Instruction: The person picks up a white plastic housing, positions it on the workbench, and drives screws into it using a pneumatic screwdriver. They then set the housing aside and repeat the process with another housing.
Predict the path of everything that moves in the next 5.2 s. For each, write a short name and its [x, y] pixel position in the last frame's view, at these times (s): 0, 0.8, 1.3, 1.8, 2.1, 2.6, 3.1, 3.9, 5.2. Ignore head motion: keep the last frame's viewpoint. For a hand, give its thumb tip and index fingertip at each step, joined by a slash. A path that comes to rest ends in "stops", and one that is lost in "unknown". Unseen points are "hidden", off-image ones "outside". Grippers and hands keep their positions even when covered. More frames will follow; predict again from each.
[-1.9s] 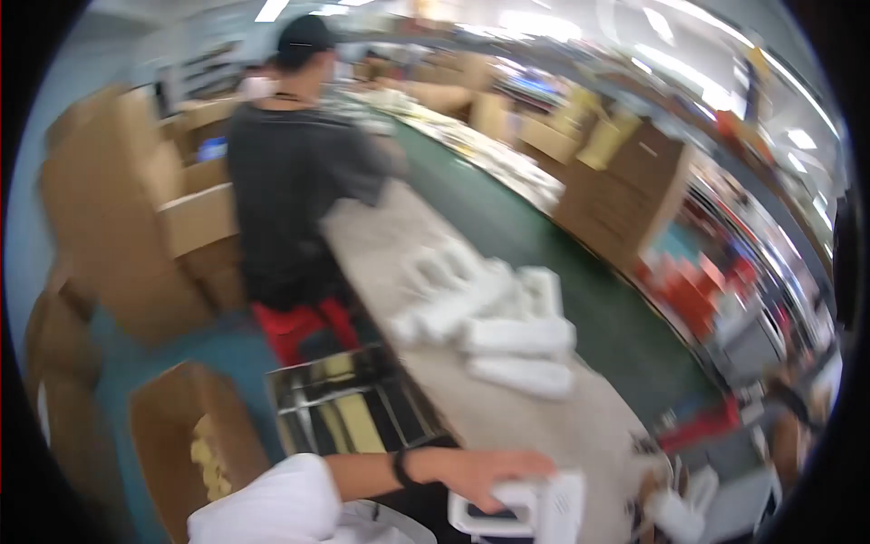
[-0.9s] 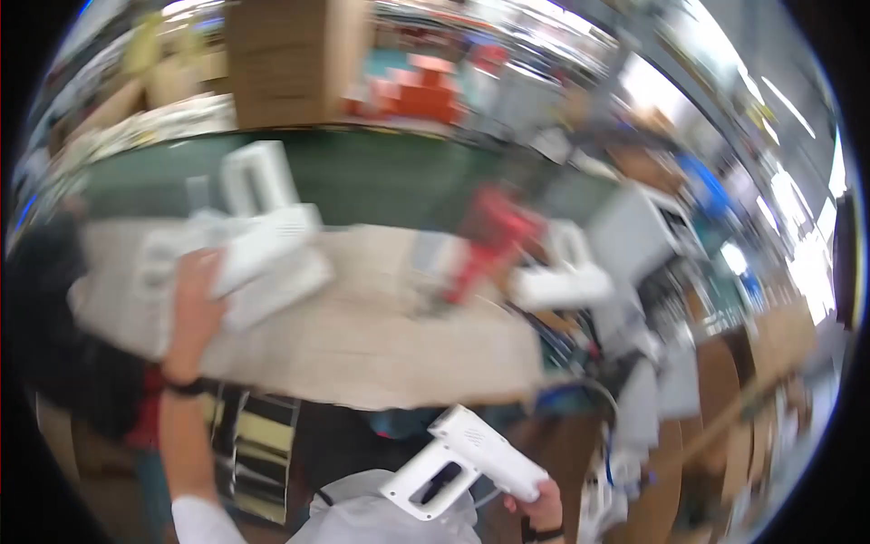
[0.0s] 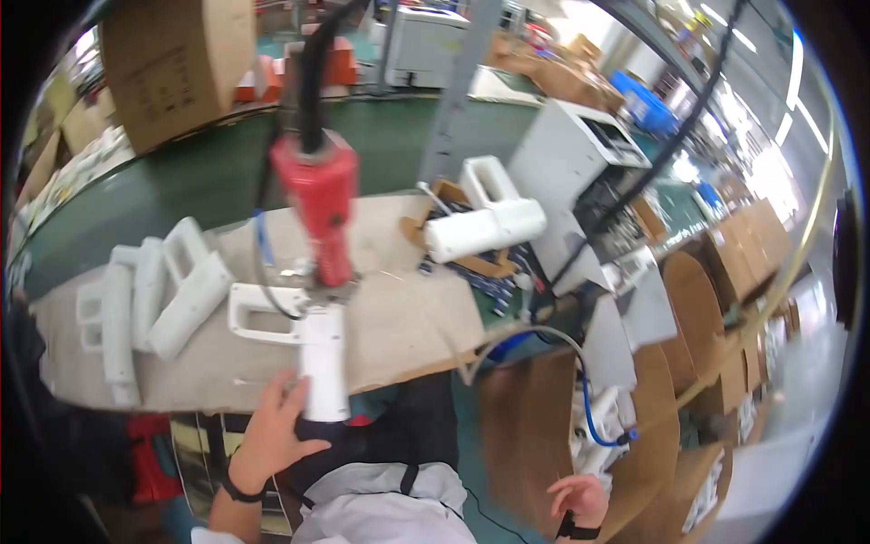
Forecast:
white plastic housing: [321, 351] [268, 319] [260, 323] [281, 323] [284, 328] [285, 329] [286, 325] [307, 317] [318, 300]
red pneumatic screwdriver: [319, 197] [420, 157] [414, 186] [397, 184] [396, 182] [365, 204] [397, 208] [338, 150] [328, 175]
left hand: [325, 451]/[308, 384] [323, 347]/[298, 301] [338, 331]/[341, 313] [333, 346]/[322, 310] [346, 341]/[326, 308] [345, 339]/[324, 310] [344, 333]/[321, 304] [314, 354]/[286, 312] [324, 331]/[300, 288]
right hand: [585, 488]/[553, 491] [347, 178]/[368, 149] [322, 213]/[339, 191] [325, 205]/[337, 201] [332, 195]/[342, 197] [319, 216]/[331, 219] [334, 226]/[345, 227] [276, 177]/[286, 176] [274, 196]/[281, 196]

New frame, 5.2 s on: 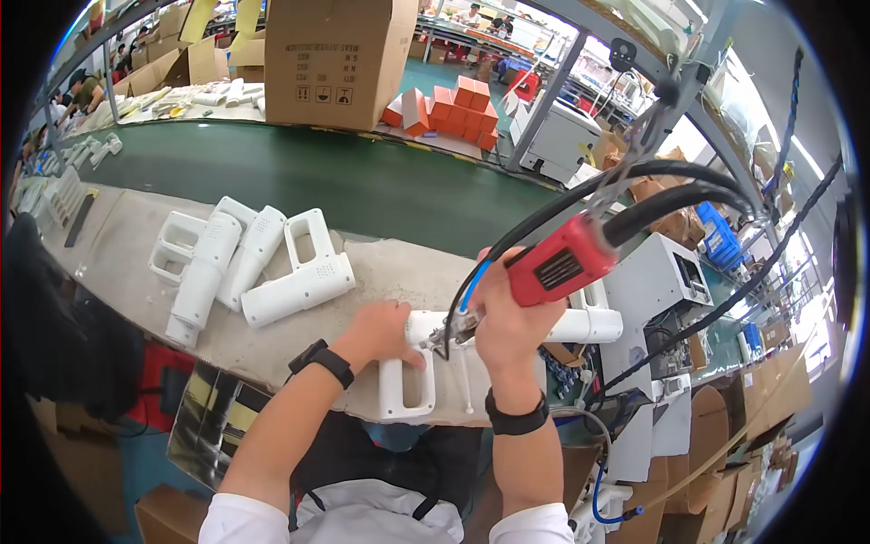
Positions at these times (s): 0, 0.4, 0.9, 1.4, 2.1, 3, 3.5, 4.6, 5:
white plastic housing: [427, 333] [428, 336] [436, 346] [431, 344] [436, 344] [445, 346] [446, 300] [450, 306] [460, 316]
red pneumatic screwdriver: [557, 265] [503, 273] [501, 237] [460, 237] [479, 264] [487, 279] [580, 302] [574, 296] [597, 307]
left hand: [419, 361]/[411, 316] [422, 366]/[404, 313] [414, 377]/[394, 325] [415, 378]/[394, 333] [423, 376]/[394, 312] [430, 383]/[398, 319] [420, 340]/[397, 289] [428, 372]/[437, 344] [420, 361]/[436, 353]
right hand: [496, 254]/[499, 257] [455, 276]/[460, 279] [445, 235]/[450, 236] [418, 240]/[421, 246] [424, 266]/[433, 271] [437, 283]/[444, 283] [524, 297]/[531, 290] [506, 293]/[518, 274] [523, 299]/[535, 280]

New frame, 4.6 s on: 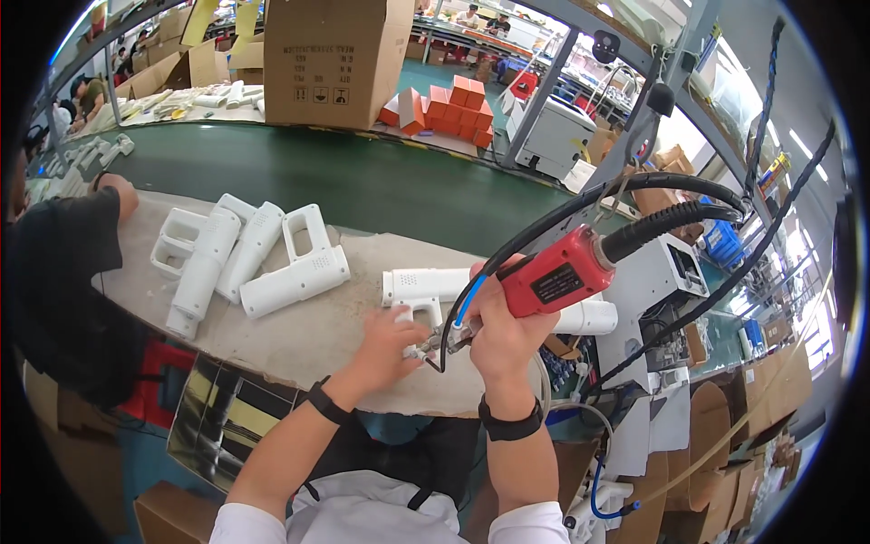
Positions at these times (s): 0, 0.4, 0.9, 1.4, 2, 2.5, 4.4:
white plastic housing: [432, 288] [440, 296] [440, 296] [440, 296] [430, 286] [417, 285] [590, 542]
red pneumatic screwdriver: [553, 276] [567, 278] [570, 284] [559, 290] [520, 291] [522, 282] [331, 224]
left hand: [419, 362]/[427, 334] [411, 350]/[426, 342] [421, 350]/[427, 346] [432, 341]/[434, 327] [411, 326]/[397, 309] [413, 324]/[399, 311] unknown
right hand: [484, 273]/[497, 256] [500, 278]/[512, 260] [507, 288]/[521, 273] [502, 290]/[518, 276] [471, 286]/[483, 284] [434, 279]/[442, 281] outside

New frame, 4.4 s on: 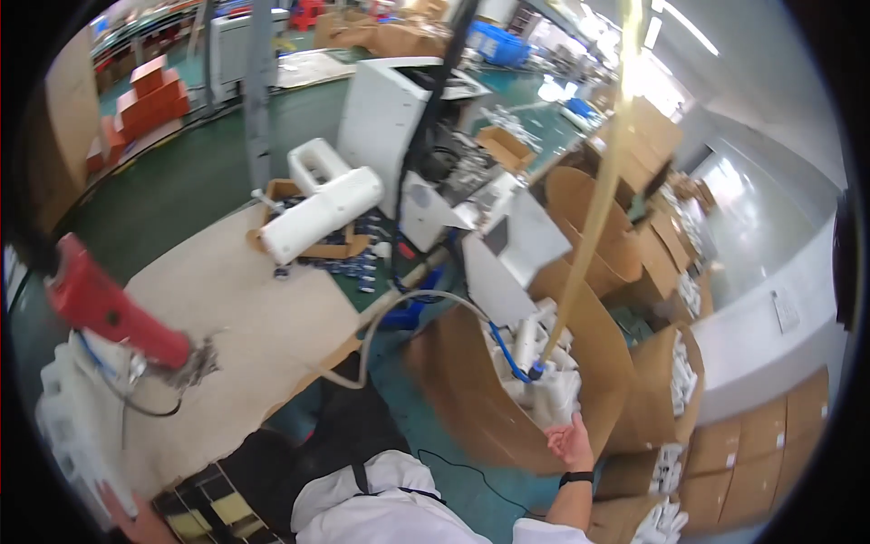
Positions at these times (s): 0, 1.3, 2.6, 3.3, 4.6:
white plastic housing: hidden [167, 390] [159, 387] [169, 381] [175, 363]
red pneumatic screwdriver: [109, 310] [322, 176] [268, 223] [246, 180] [281, 188]
right hand: [580, 419]/[555, 430] [164, 239]/[173, 230] [166, 280]/[173, 280] [108, 261]/[114, 257] [129, 281]/[132, 273]

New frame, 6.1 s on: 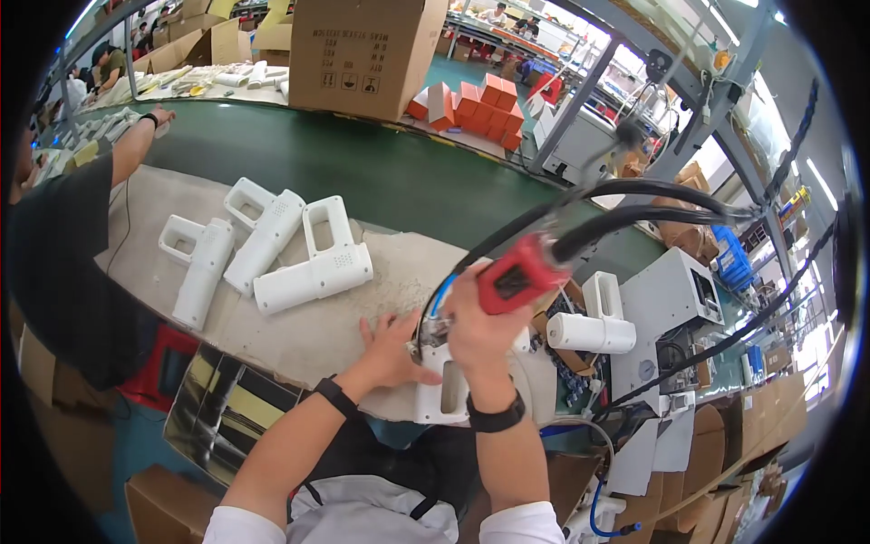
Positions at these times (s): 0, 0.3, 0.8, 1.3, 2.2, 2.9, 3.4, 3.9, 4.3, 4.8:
white plastic housing: [315, 277] [315, 277] [315, 277] [315, 277] [315, 277] [315, 277] [315, 277] [315, 277] [301, 257] [383, 304]
white plastic housing: [458, 344] [460, 342] [461, 342] [465, 298] [461, 295] [458, 298] [397, 420] outside outside hidden
white plastic housing: [266, 237] [266, 237] [266, 237] [266, 237] [266, 237] [266, 237] [266, 237] [284, 242] [300, 246] [323, 253]
red pneumatic screwdriver: [519, 275] [508, 278] [520, 285] [619, 310] [582, 310] [577, 292] [557, 259] stops
left hand: [440, 383]/[415, 311] [440, 384]/[420, 315] [440, 383]/[417, 309] [440, 339]/[413, 281] [437, 334]/[413, 284] [426, 331]/[412, 285] [325, 435]/[325, 363] [254, 295]/[269, 256] [289, 318]/[302, 285] [311, 304]/[301, 264]
right hand: [466, 270]/[470, 272] [466, 273]/[470, 272] [474, 286]/[476, 287] [572, 295]/[577, 291] [524, 304]/[538, 294] [513, 293]/[526, 277] [441, 453]/[453, 423] outside outside [518, 361]/[588, 319]

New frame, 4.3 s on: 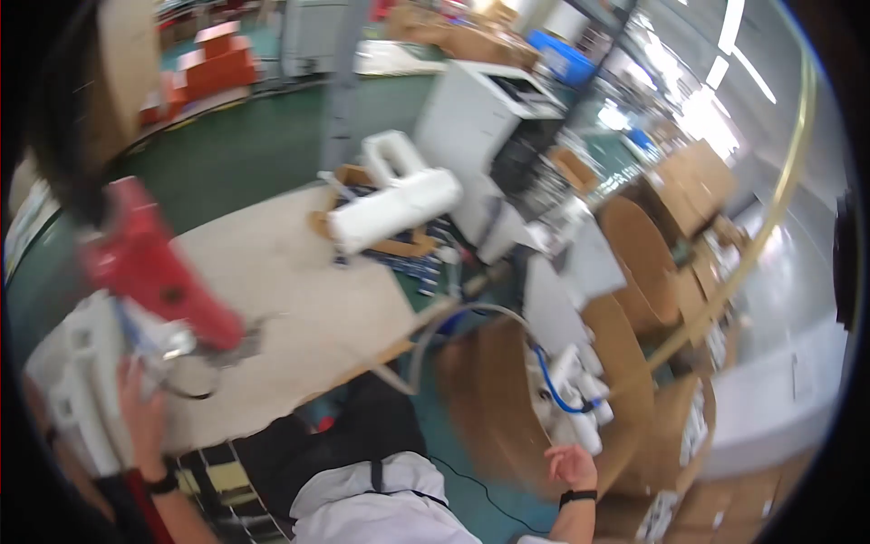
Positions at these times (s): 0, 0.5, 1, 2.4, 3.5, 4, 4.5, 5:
white plastic housing: [106, 347] [169, 338] [169, 338] [206, 351] [210, 344] [210, 350] [223, 343] [237, 320]
white plastic housing: [102, 336] [114, 327] [91, 327] [84, 345] stops
red pneumatic screwdriver: [152, 269] [152, 269] [331, 146] [347, 172] [345, 182] [384, 133] [268, 168] [349, 153]
left hand: [147, 399]/[133, 364] [142, 378]/[113, 351] [108, 367]/[88, 352] [278, 351]/[249, 326] [278, 337]/[244, 312] [239, 383]/[206, 338] [258, 372]/[220, 335] [263, 350]/[223, 314]
right hand: [576, 447]/[546, 454] [247, 338]/[285, 229] [213, 227]/[224, 164] [207, 213]/[210, 208] [203, 236]/[208, 228] [162, 206]/[173, 177] [147, 231]/[151, 230] [158, 237]/[165, 212]

